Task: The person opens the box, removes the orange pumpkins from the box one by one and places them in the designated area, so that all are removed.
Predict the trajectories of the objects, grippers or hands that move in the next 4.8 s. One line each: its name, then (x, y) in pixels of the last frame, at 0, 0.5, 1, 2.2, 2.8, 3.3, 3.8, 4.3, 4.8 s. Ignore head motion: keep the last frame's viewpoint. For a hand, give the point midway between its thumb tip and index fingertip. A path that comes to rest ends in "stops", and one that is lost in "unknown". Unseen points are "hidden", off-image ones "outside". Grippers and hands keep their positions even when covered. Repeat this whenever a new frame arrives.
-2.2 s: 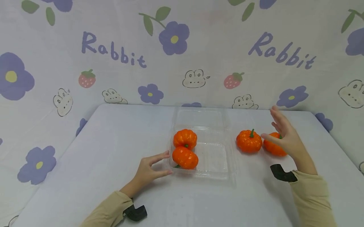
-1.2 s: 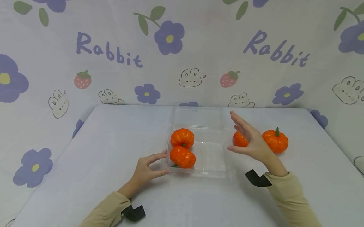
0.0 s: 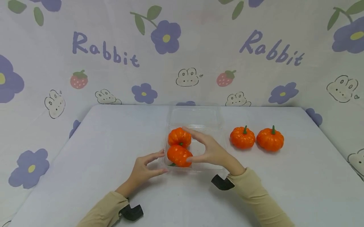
orange toy pumpkin: (180, 156) (180, 156) (182, 156) (183, 156) (182, 153) (184, 152) (188, 144) (195, 141) (209, 145)
right hand: (188, 141) (180, 151) (180, 153) (187, 153) (188, 148) (191, 147) (194, 137) (201, 136) (214, 138)

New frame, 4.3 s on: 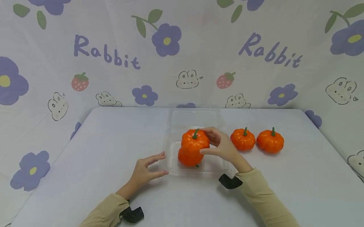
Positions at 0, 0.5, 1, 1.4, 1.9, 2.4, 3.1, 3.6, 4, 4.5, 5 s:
orange toy pumpkin: (196, 143) (209, 146) (225, 145) (232, 147) (241, 151) (247, 153) (251, 158) stops
right hand: (201, 138) (214, 139) (230, 140) (237, 142) (245, 146) (251, 148) (251, 153) (251, 153) (252, 152) (252, 153) (254, 144)

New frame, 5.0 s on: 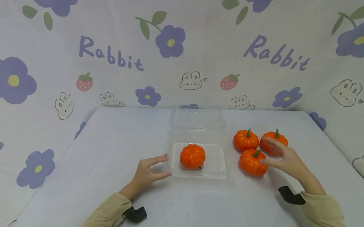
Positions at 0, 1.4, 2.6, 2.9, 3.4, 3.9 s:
right hand: (257, 147) (206, 144) (197, 157) (197, 158) (198, 154) (199, 153)

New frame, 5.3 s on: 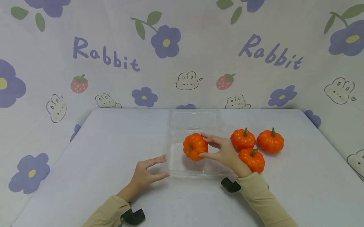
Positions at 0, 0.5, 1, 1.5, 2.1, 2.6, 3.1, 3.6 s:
orange toy pumpkin: (195, 147) (199, 140) (200, 143) (215, 140) (247, 145) (264, 149) (283, 152) (282, 164)
right hand: (203, 145) (207, 134) (209, 136) (224, 133) (253, 138) (269, 145) (287, 147) (285, 158)

